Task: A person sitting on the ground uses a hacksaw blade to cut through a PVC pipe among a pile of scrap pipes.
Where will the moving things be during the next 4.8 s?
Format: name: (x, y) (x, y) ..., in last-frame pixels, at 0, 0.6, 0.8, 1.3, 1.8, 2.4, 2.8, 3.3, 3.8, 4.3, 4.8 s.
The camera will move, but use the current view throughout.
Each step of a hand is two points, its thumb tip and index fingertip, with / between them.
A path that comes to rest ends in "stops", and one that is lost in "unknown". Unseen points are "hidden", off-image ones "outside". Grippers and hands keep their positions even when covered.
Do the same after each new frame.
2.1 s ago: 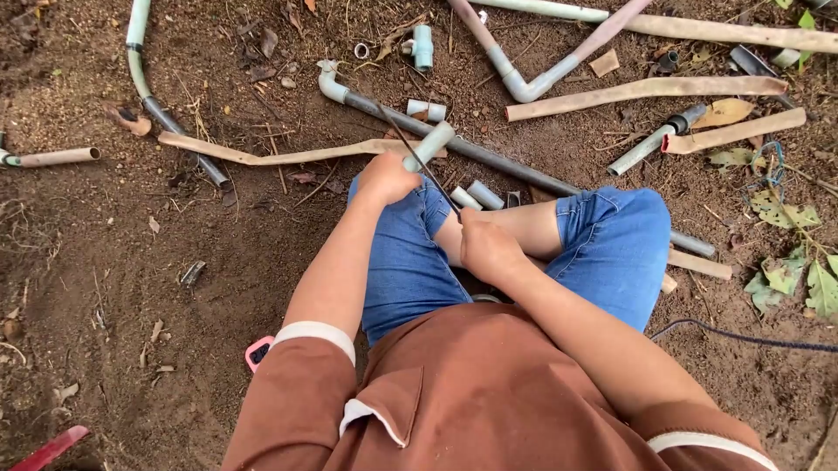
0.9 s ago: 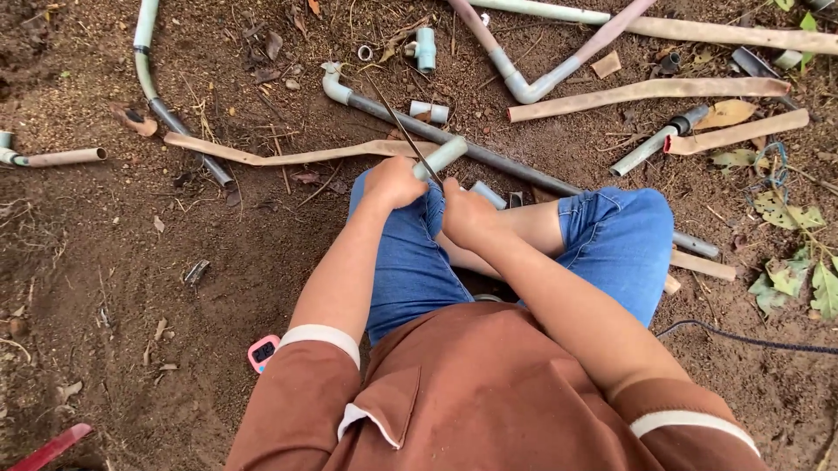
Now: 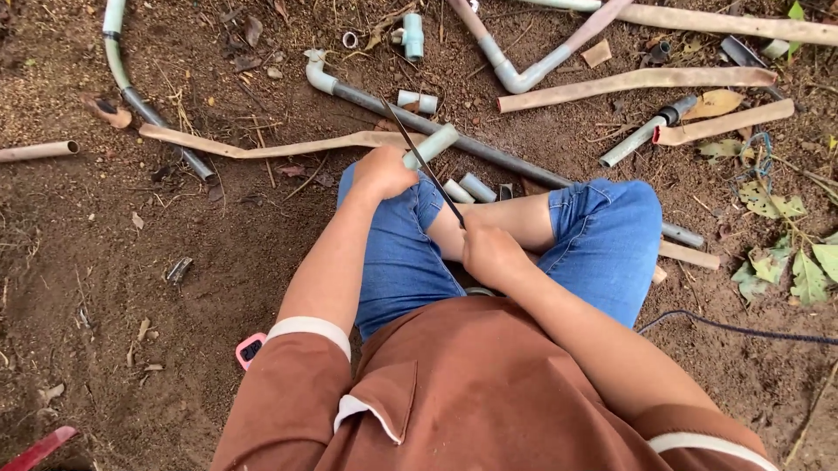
hacksaw blade: (424, 165) (415, 159) (415, 161) (463, 133) (438, 150) (429, 168) (424, 168) (405, 148) (401, 136) (408, 140) (413, 139)
left hand: (416, 177)/(403, 175) (414, 171)/(400, 166) (409, 171)/(398, 164) (415, 169)/(400, 156) (414, 173)/(402, 161) (417, 173)/(402, 166) (414, 174)/(399, 170) (411, 175)/(398, 170) (410, 172)/(402, 168) (413, 167)/(403, 161) (417, 165)/(405, 160)
right hand: (466, 238)/(472, 240) (461, 235)/(466, 234) (456, 237)/(457, 233) (493, 213)/(489, 238) (462, 231)/(468, 249) (472, 232)/(471, 230) (472, 229)/(458, 249) (457, 209)/(449, 232) (452, 198)/(445, 222) (452, 197)/(446, 219) (462, 199)/(455, 223)

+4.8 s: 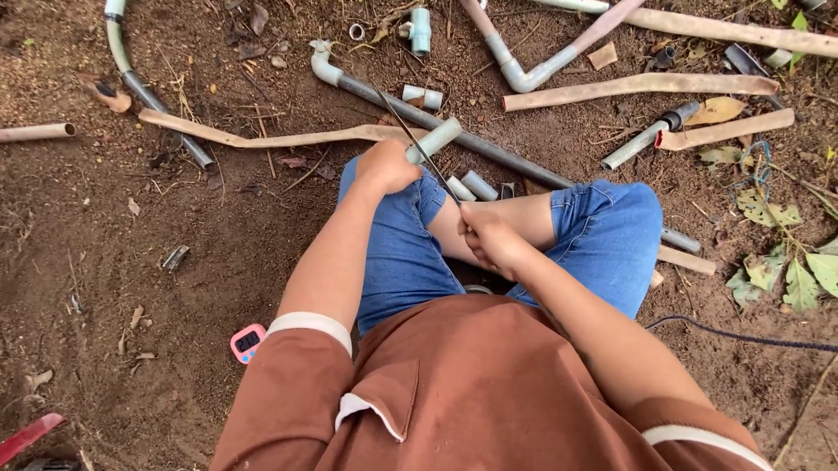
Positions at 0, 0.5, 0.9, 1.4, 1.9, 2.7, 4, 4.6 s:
hacksaw blade: (419, 148) (416, 139) (402, 122) (415, 141) (420, 148) (429, 161) (417, 142) (414, 140)
right hand: (465, 209)/(458, 232) (459, 205)/(453, 227) (448, 185)/(441, 205) (459, 205)/(451, 227) (459, 210)/(454, 230) (474, 233)/(469, 254) (452, 195)/(447, 217) (457, 199)/(452, 221)

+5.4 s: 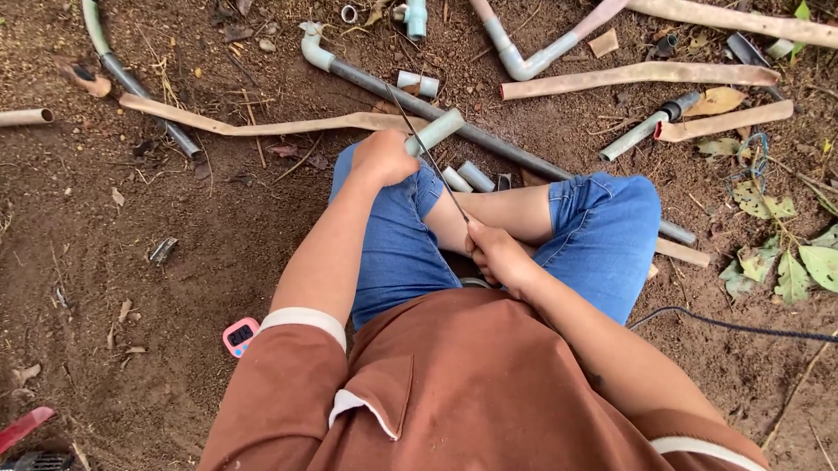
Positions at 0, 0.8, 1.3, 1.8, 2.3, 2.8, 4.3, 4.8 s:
short pale green PVC pipe: (435, 132) (439, 136) (437, 131) (434, 128) (432, 151) (457, 193) (481, 154) (488, 155)
hacksaw blade: (429, 156) (428, 151) (429, 151) (433, 155) (429, 175) (453, 235) (479, 249) (484, 237)
left hand: (413, 164)/(404, 160) (414, 166)/(407, 161) (412, 164)/(406, 156) (414, 162)/(406, 156) (409, 181)/(402, 175) (440, 224)/(427, 210) (462, 201)/(444, 176) (465, 201)/(448, 179)
right hand: (473, 221)/(469, 251) (467, 219)/(463, 246) (473, 220)/(471, 250) (477, 224)/(471, 250) (467, 241)/(465, 268) (482, 294)/(477, 315) (490, 312)/(496, 308) (497, 313)/(508, 290)

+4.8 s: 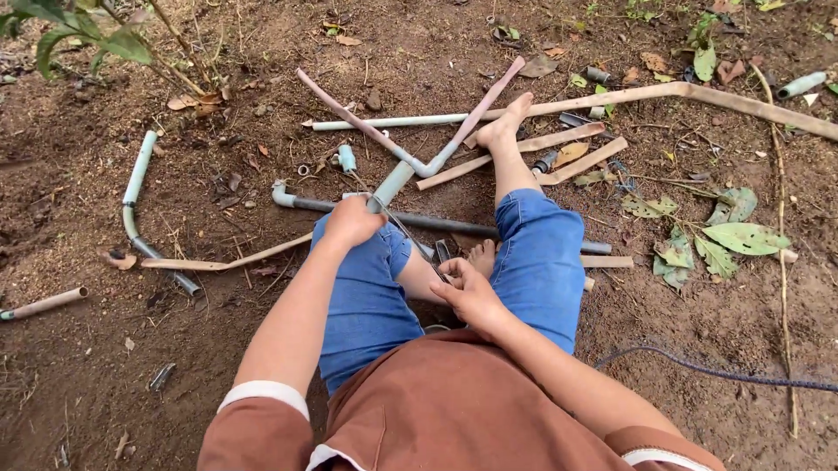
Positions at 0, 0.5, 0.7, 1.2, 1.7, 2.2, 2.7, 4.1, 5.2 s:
short pale green PVC pipe: (390, 186) (394, 162) (382, 157) (403, 151) (382, 168) (373, 172) (366, 174) (355, 178) (376, 195)
hacksaw blade: (401, 228) (397, 194) (390, 191) (401, 172) (374, 169) (369, 176) (358, 180) (346, 186) (341, 170)
left hand: (385, 218)/(373, 215) (381, 197)/(368, 191) (371, 191)/(353, 183) (391, 181)/(380, 171) (369, 194)/(364, 187) (360, 199)/(353, 191) (350, 201)/(344, 196) (332, 211)/(330, 206) (353, 219)/(349, 212)
right hand: (433, 284)/(439, 272) (440, 272)/(442, 257) (434, 265)/(430, 254) (447, 240)/(442, 223) (430, 236)/(419, 219) (415, 235)/(411, 221) (408, 241)/(406, 234) (398, 247)/(403, 239) (392, 236)/(393, 234)

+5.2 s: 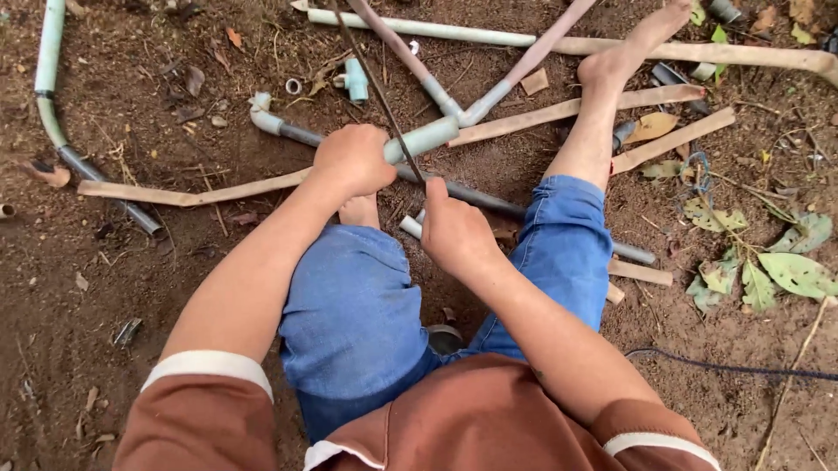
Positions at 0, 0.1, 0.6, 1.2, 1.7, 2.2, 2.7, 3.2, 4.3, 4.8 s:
short pale green PVC pipe: (420, 140) (402, 120) (396, 115) (396, 116) (400, 110) (414, 119) (423, 129) stops
hacksaw blade: (378, 96) (390, 141) (395, 150) (407, 167) (429, 152) (416, 164) (415, 155) (409, 147) (412, 159) (414, 157)
left hand: (384, 172)/(379, 155) (377, 156)/(365, 146) (369, 158)/(359, 143) (363, 153)/(356, 142) (363, 137)/(355, 130) (392, 155)/(378, 138) (406, 165)/(389, 150) (401, 162)/(388, 158) (383, 168)/(382, 154) (386, 164)/(385, 147)
right hand: (433, 208)/(434, 201) (449, 238)/(444, 226) (454, 253)/(454, 247) (464, 267)/(463, 256) (478, 266)/(466, 254) (469, 239)/(450, 240) (469, 234)/(448, 239) (457, 228)/(437, 234) (467, 254)/(442, 269) (469, 252)/(445, 269)

